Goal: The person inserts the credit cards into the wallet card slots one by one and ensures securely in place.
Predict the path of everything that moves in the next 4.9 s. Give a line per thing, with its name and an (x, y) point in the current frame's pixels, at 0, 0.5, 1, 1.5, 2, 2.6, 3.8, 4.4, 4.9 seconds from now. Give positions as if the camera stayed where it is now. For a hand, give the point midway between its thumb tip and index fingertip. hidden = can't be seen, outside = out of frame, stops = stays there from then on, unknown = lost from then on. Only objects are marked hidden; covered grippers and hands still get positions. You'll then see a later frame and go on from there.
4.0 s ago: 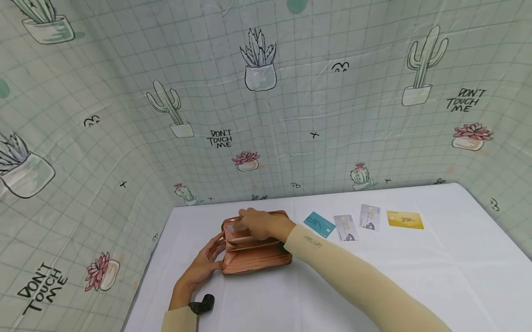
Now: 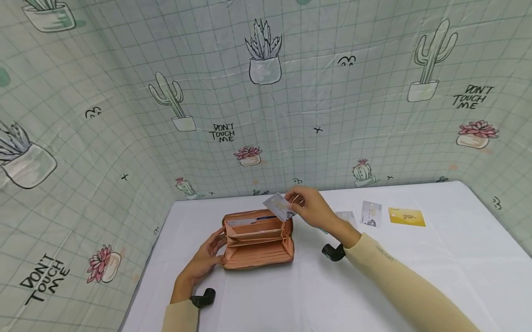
silver credit card: (280, 207) (271, 210) (269, 213) (270, 215) (270, 215) stops
right hand: (288, 202) (279, 204) (275, 209) (273, 209) (272, 210) (272, 219) (276, 223) (294, 221) (301, 243)

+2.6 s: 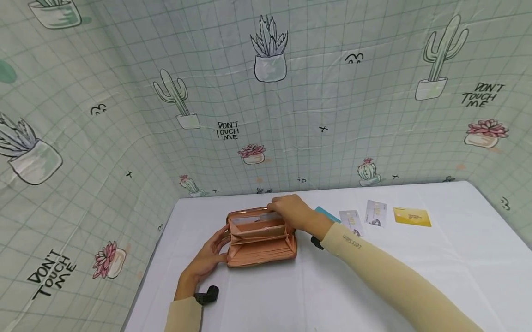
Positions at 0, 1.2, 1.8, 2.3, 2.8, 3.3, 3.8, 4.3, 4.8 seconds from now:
left hand: (234, 240) (234, 240) (234, 240) (234, 240) (234, 240) (235, 239) (231, 229) (234, 217) (233, 223)
right hand: (276, 217) (280, 222) (298, 220) (305, 242) (301, 246) (300, 244) (301, 242) (300, 238) (302, 230)

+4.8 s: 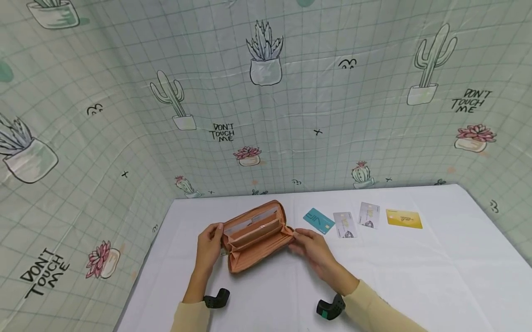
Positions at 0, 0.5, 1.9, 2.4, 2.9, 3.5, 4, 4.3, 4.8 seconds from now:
left hand: (228, 224) (227, 231) (245, 235) (240, 240) (245, 243) (235, 214) (235, 214) (229, 220) (228, 231)
right hand: (296, 231) (294, 237) (293, 230) (297, 238) (298, 244) (297, 244) (297, 235) (300, 231) (300, 226)

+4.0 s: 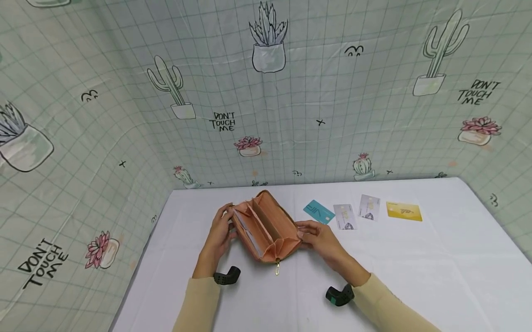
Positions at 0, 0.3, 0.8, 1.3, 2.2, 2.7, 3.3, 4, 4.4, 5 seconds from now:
left hand: (235, 206) (229, 212) (228, 222) (228, 218) (233, 224) (234, 227) stops
right hand: (298, 228) (301, 224) (300, 218) (300, 216) (298, 210) (296, 210) (297, 207) (335, 207) (332, 208) (322, 211)

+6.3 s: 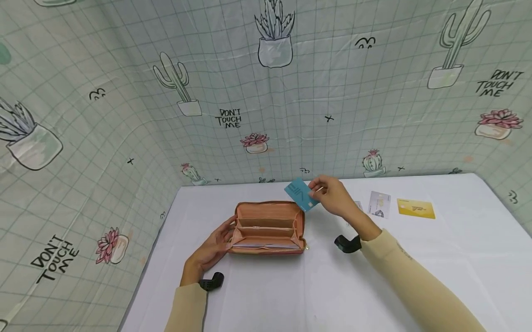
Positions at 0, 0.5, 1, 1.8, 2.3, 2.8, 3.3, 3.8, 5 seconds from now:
teal credit card: (302, 195) (270, 196) (260, 197) (256, 202) (254, 205) (254, 207) (253, 208) (252, 210) (254, 212)
right hand: (312, 190) (281, 193) (269, 195) (262, 198) (259, 200) (258, 201) (258, 201) (256, 210) (327, 199)

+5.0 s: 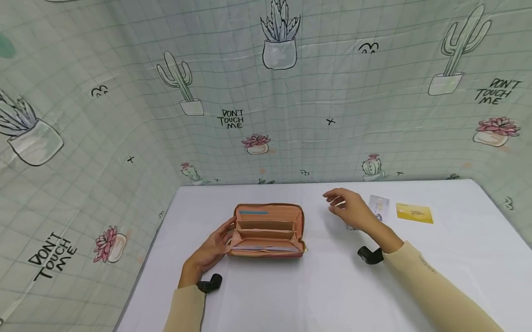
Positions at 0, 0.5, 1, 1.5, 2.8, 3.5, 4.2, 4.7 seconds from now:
silver credit card: hidden (353, 217) (352, 216) (349, 216) (311, 197) (286, 199) (284, 204) (283, 206)
right hand: (327, 201) (355, 217) (352, 216) (351, 217) (320, 196) (295, 198) (291, 201) (289, 203)

